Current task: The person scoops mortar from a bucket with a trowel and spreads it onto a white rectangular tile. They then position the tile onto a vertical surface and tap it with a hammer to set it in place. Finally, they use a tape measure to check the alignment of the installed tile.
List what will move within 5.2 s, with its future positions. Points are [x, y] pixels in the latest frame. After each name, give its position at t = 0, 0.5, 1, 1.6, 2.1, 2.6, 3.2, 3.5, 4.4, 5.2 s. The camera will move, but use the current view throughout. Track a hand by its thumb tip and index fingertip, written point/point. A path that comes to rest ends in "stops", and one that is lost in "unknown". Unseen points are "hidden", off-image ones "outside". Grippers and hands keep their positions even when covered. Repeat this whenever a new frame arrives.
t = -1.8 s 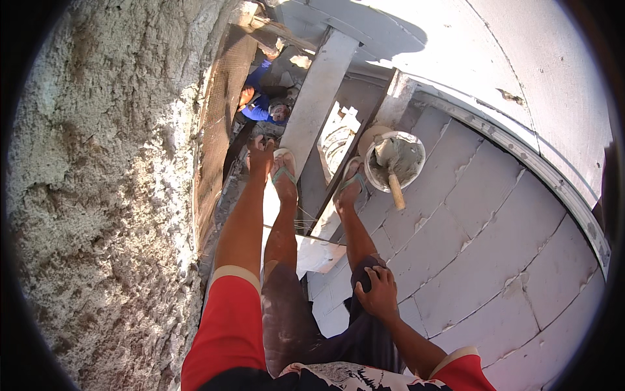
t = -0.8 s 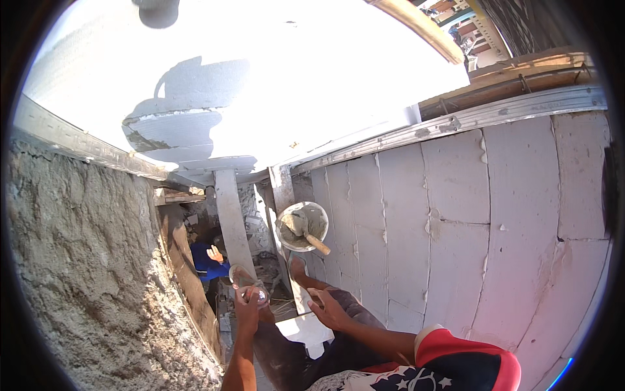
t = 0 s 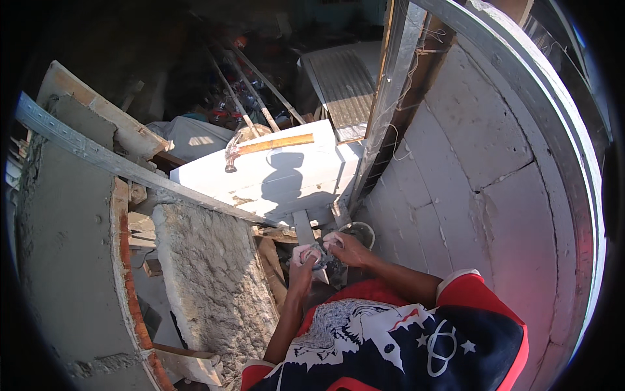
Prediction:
tape measure with yellow blade: [314, 257] [313, 258] [282, 251] [266, 201] [265, 197] [261, 198] [258, 195] [261, 197] [261, 195] [265, 199]
left hand: [315, 254]/[311, 246] [324, 263]/[309, 247] [289, 254]/[281, 246] [269, 206]/[261, 196] [267, 197]/[263, 192] [264, 199]/[261, 193] [262, 197]/[260, 194] [263, 197]/[261, 195] [261, 197]/[260, 195] [269, 200]/[264, 196]
right hand: [327, 247]/[323, 245] [321, 248]/[322, 246] [331, 201]/[328, 196] [343, 165]/[341, 166] [360, 163]/[359, 165] [356, 165]/[354, 169] [346, 166]/[345, 169] [347, 167]/[347, 170] [346, 166]/[347, 170] [353, 167]/[353, 172]

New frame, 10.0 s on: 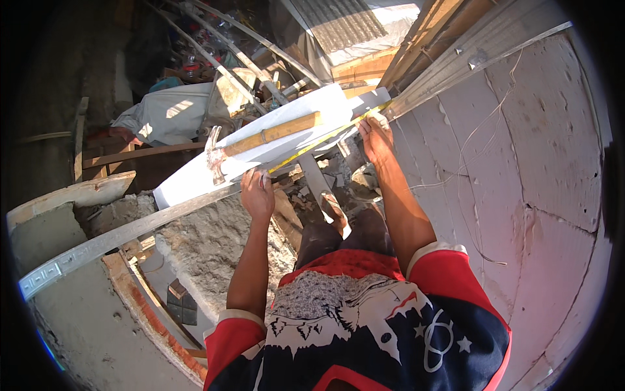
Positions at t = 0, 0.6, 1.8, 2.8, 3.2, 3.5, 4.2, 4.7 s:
tape measure with yellow blade: [264, 177] [265, 174] [337, 298] [354, 325] [355, 329] [388, 313] [401, 287] [381, 286]
left hand: [266, 176]/[260, 171] [267, 177]/[260, 168] [336, 293]/[332, 288] [352, 327]/[353, 323] [356, 330]/[357, 327] [385, 317]/[387, 311] [399, 290]/[399, 286] [380, 288]/[381, 284]
right hand: [368, 117]/[368, 113] [367, 114]/[367, 110] [302, 273]/[296, 266] [273, 347]/[252, 354] [273, 346]/[249, 355] [271, 348]/[247, 356] [240, 350]/[218, 349] [271, 363]/[257, 370]

